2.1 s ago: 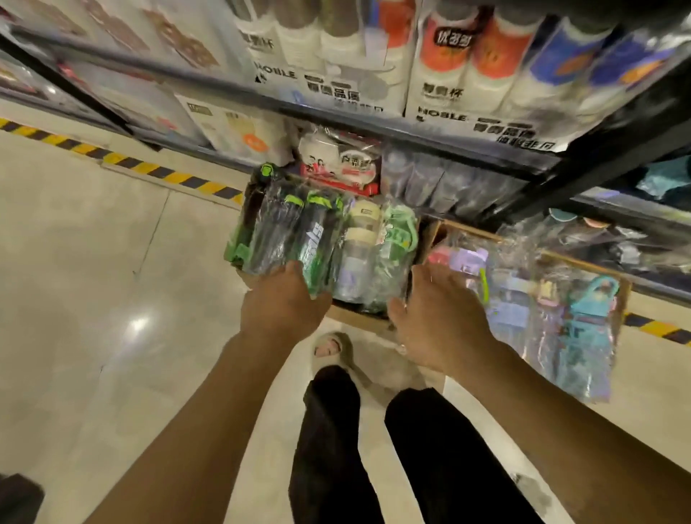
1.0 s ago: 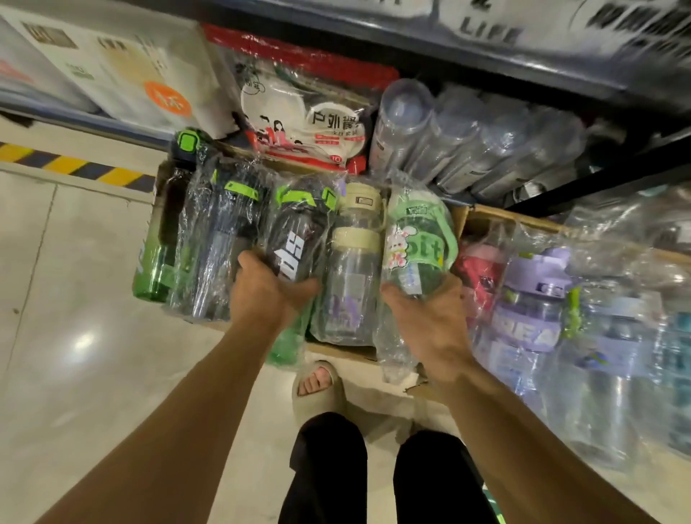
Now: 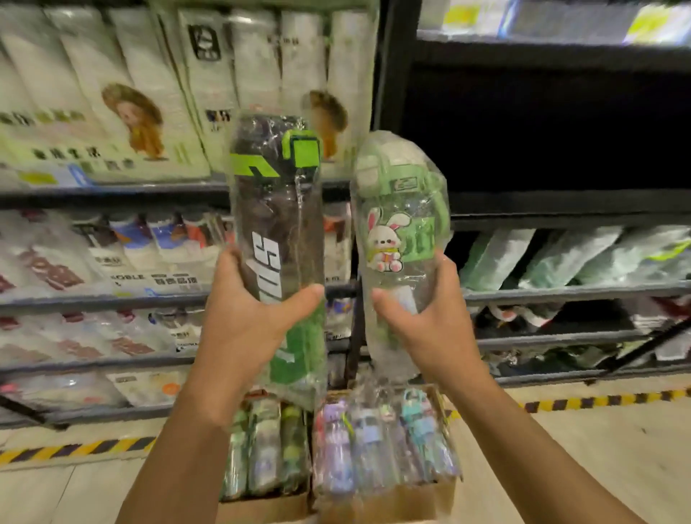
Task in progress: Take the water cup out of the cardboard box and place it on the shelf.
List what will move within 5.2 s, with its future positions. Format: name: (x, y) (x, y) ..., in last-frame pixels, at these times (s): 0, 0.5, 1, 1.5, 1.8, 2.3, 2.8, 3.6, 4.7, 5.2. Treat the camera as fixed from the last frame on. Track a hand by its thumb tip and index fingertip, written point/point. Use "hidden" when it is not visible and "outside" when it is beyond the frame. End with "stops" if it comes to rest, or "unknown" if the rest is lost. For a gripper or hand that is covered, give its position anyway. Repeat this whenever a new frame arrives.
wrapped black-green sports bottle: (279, 259) outside outside outside outside outside stops
green bottle with rabbit print: (399, 257) outside outside outside outside outside stops
left hand: (320, 289)/(272, 246) outside outside outside outside outside outside (402, 284)/(357, 263) (210, 463)/(181, 456) (214, 467)/(186, 460)
right hand: (374, 291)/(412, 245) outside outside outside outside outside outside (476, 274)/(483, 244) (239, 453)/(265, 431) (251, 454)/(283, 434)

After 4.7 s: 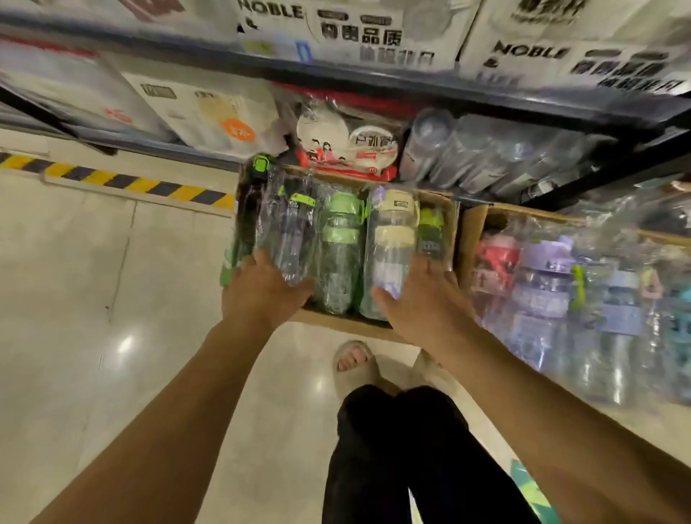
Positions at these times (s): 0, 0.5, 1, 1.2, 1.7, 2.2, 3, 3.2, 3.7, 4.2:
dark grey bottle with green strap: (289, 232) (288, 234) (287, 205) hidden hidden hidden hidden hidden hidden hidden
clear bottle with beige and purple lid: (391, 251) (392, 247) (493, 241) hidden hidden hidden hidden hidden hidden hidden
left hand: (315, 279)/(263, 249) (309, 265)/(268, 245) (335, 273)/(286, 255) unknown
right hand: (372, 284)/(417, 253) (366, 264)/(417, 248) (453, 303)/(490, 250) unknown

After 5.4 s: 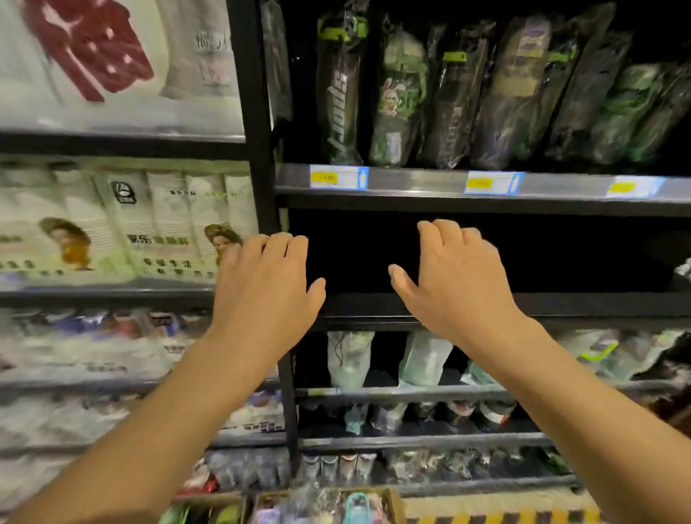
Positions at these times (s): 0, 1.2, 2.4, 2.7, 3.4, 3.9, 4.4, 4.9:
clear bottle with pale green lid and band: outside outside outside outside (62, 365) (230, 239) (400, 95) (571, 56)
lime green bottle with lettering: outside outside outside outside (184, 366) (402, 251) (568, 159) outside
left hand: (327, 275)/(306, 245) outside outside outside (80, 395)/(57, 367) (266, 285)/(218, 233) (437, 151)/(394, 89) (606, 98)/(557, 55)
right hand: (388, 266)/(423, 232) outside outside outside/(219, 520) (158, 399)/(202, 364) (357, 295)/(423, 241) (514, 194)/(587, 152) (646, 135)/outside

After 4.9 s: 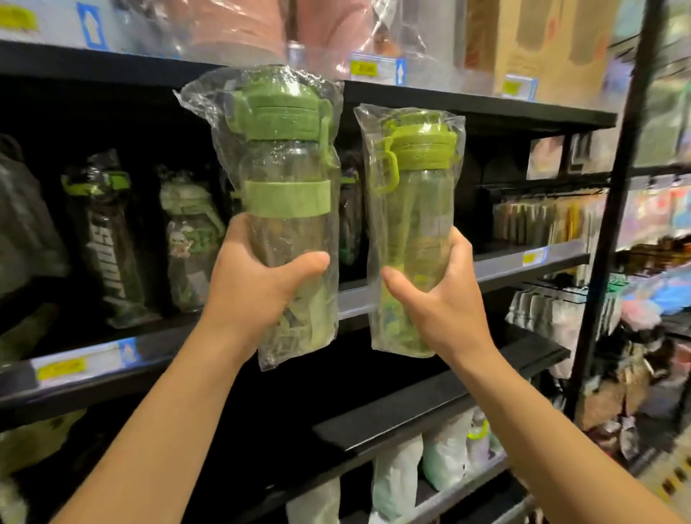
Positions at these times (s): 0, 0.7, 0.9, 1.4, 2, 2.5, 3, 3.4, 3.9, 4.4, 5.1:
clear bottle with pale green lid and band: (287, 211) (381, 186) (374, 203) (356, 216) stops
lime green bottle with lettering: (413, 232) (442, 180) (424, 191) (394, 213) stops
left hand: (324, 249)/(279, 209) (408, 216)/(368, 195) (397, 223)/(366, 218) (376, 229)/(334, 219) (374, 228)/(327, 228) (350, 265)/(325, 257) (143, 481)/(111, 420) outside unknown
right hand: (382, 269)/(437, 221) (421, 216)/(444, 184) (407, 217)/(425, 201) (384, 235)/(399, 216) (389, 230)/(412, 221) (388, 269)/(407, 256) (218, 468)/(264, 397) outside unknown

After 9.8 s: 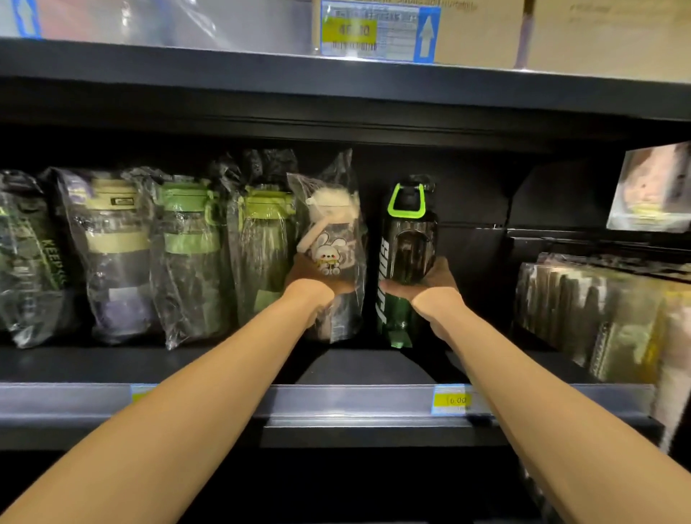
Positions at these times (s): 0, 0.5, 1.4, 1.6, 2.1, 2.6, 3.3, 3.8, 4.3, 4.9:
clear white bottle with rabbit print: (331, 261) (332, 265) (31, 405) hidden hidden hidden hidden hidden hidden hidden
black-green sports bottle with loop handle: (407, 263) (405, 263) (124, 455) hidden hidden hidden hidden hidden hidden hidden
left hand: (356, 283)/(305, 254) (354, 297)/(315, 291) outside unknown
right hand: (379, 286)/(420, 266) (381, 292)/(437, 273) outside unknown

